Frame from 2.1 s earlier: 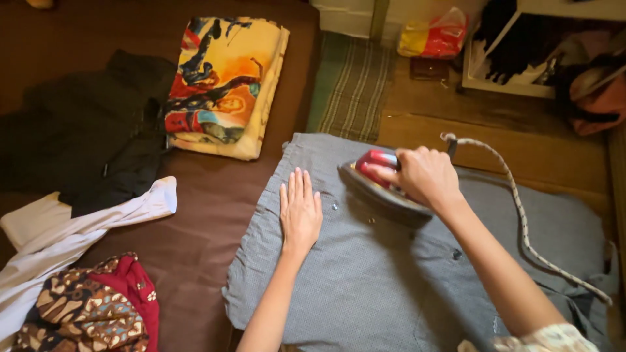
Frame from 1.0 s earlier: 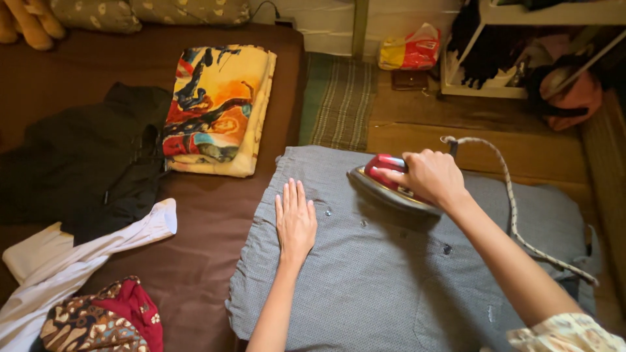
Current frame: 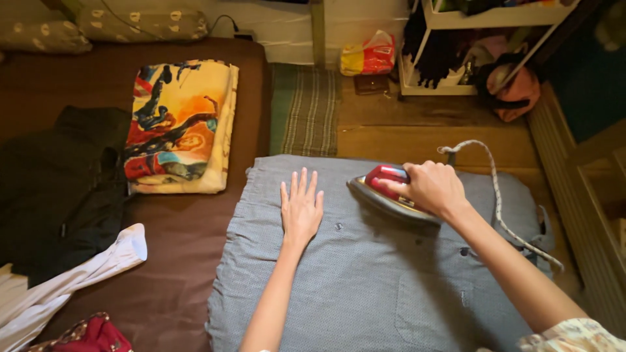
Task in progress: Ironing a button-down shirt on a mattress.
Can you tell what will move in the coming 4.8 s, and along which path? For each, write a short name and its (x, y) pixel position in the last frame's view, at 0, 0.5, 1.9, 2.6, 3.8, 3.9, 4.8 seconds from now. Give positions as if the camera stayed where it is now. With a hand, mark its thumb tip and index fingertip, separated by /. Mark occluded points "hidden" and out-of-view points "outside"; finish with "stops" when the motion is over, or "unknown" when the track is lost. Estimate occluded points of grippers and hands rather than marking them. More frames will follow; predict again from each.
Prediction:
red clothes iron: (396, 192) (418, 198) (491, 189) (464, 182) (470, 197) (469, 188) (521, 203)
left hand: (321, 193)/(313, 171) (320, 192)/(311, 170) (385, 186)/(381, 160) (378, 182)/(371, 156) (376, 186)/(367, 160) (378, 186)/(369, 160) (466, 204)/(462, 177)
right hand: (380, 185)/(411, 181) (408, 195)/(431, 182) (478, 171)/(506, 171) (451, 158)/(474, 177) (452, 174)/(478, 187) (454, 164)/(477, 177) (520, 173)/(539, 188)

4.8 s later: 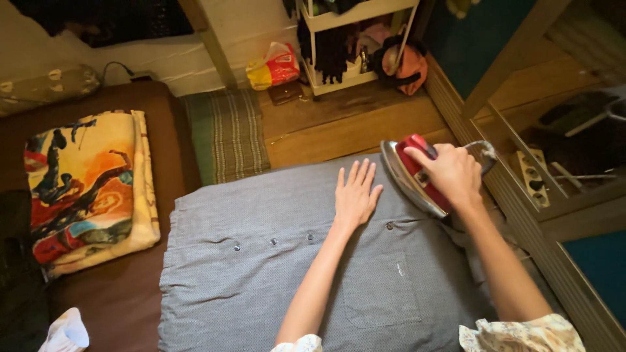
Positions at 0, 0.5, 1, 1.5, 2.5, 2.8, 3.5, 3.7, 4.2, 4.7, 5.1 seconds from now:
red clothes iron: (419, 176) (427, 156) (411, 162) (393, 167) (381, 180) (405, 182) (419, 323) (401, 299) (397, 299) (391, 295) (384, 278)
left hand: (382, 188)/(373, 164) (354, 175)/(363, 168) (365, 179)/(380, 174) (328, 173)/(335, 165) (308, 213)/(293, 188) (308, 211)/(294, 186) (306, 215)/(297, 195) (318, 255)/(310, 227) (315, 254)/(308, 226) (344, 275)/(326, 240) (394, 304)/(357, 250)
right hand: (407, 151)/(430, 158) (438, 125)/(445, 156) (419, 133)/(434, 161) (392, 139)/(407, 153) (359, 170)/(388, 167) (393, 158)/(413, 172) (426, 316)/(429, 280) (400, 287)/(404, 246) (398, 287)/(400, 250) (392, 282)/(395, 245) (388, 263)/(394, 232)

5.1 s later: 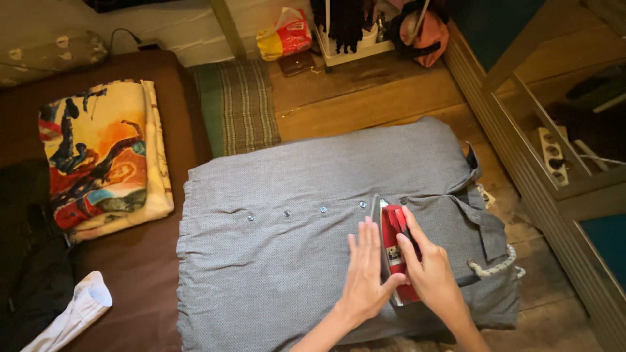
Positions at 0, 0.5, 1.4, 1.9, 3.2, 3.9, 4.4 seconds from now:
red clothes iron: (398, 253) (399, 255) (405, 278) (414, 282) (479, 280) (463, 275) (456, 270)
left hand: (407, 278)/(372, 225) (400, 281)/(365, 230) (337, 254)/(318, 223) (333, 253)/(317, 223) stops
right hand: (403, 239)/(409, 209) (403, 240)/(409, 209) (405, 262)/(409, 230) (417, 271)/(422, 236) (487, 269)/(500, 238) (470, 265)/(470, 234) (465, 263)/(465, 232)

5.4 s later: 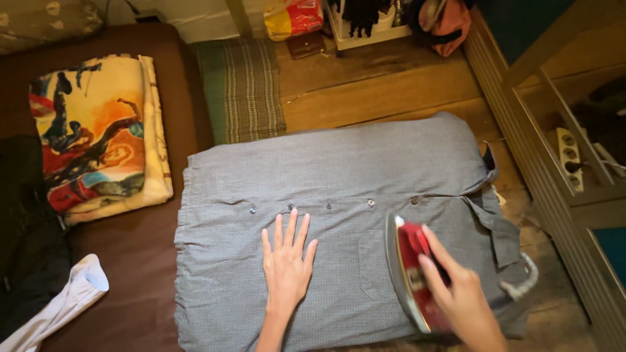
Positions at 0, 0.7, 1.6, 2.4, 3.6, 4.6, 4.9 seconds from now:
red clothes iron: (419, 276) (373, 258) (372, 273) (346, 288) (303, 263) (335, 297) (319, 274)
left hand: (315, 242)/(305, 215) (310, 252)/(302, 223) (283, 247)/(272, 223) (274, 251)/(265, 227) (248, 259)/(235, 234) (250, 258)/(236, 236) (265, 251)/(249, 228)
right hand: (423, 259)/(427, 223) (372, 243)/(374, 210) (372, 255)/(371, 222) (344, 281)/(337, 243) (297, 252)/(286, 224) (334, 288)/(318, 257) (316, 264)/(309, 233)

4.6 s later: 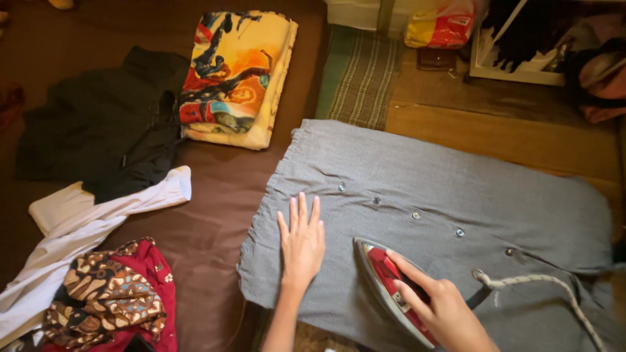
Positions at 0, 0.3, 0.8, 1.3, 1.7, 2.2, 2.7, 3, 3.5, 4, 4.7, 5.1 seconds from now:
red clothes iron: (396, 292) (387, 263) (420, 290) (433, 298) (445, 283) (448, 272) (451, 299) (450, 260) (458, 292) (472, 322) (518, 344) (538, 329)
left hand: (322, 221)/(316, 196) (337, 221)/(331, 194) (372, 238)/(368, 211) (366, 235)/(364, 209) (367, 235)/(365, 209) (365, 234)/(363, 207) (365, 234)/(364, 205) (387, 235)/(389, 210) stops
right hand: (399, 284)/(391, 248) (389, 253)/(390, 222) (424, 281)/(432, 243) (433, 293)/(446, 254) (452, 283)/(464, 247) (456, 266)/(473, 233) (460, 301)/(476, 267) (456, 250)/(473, 220) (464, 287)/(481, 253) (476, 325)/(494, 292) (523, 345)/(550, 318) (555, 326)/(582, 299)

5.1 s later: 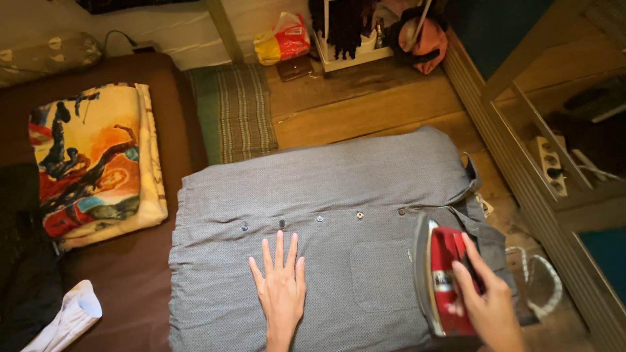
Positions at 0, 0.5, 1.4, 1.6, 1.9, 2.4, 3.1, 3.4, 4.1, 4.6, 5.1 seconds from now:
red clothes iron: (447, 279) (467, 279) (471, 286) (459, 292) (452, 262) (420, 302) (402, 295) (396, 251) (362, 271) (363, 293) (366, 293)
right hand: (456, 270)/(463, 237) (477, 267)/(490, 237) (482, 281)/(488, 248) (469, 289)/(473, 257) (460, 254)/(466, 223) (431, 296)/(433, 259) (412, 287)/(416, 254) (401, 239)/(407, 207) (363, 259)/(364, 226) (365, 287)/(361, 252) (367, 290)/(364, 254)

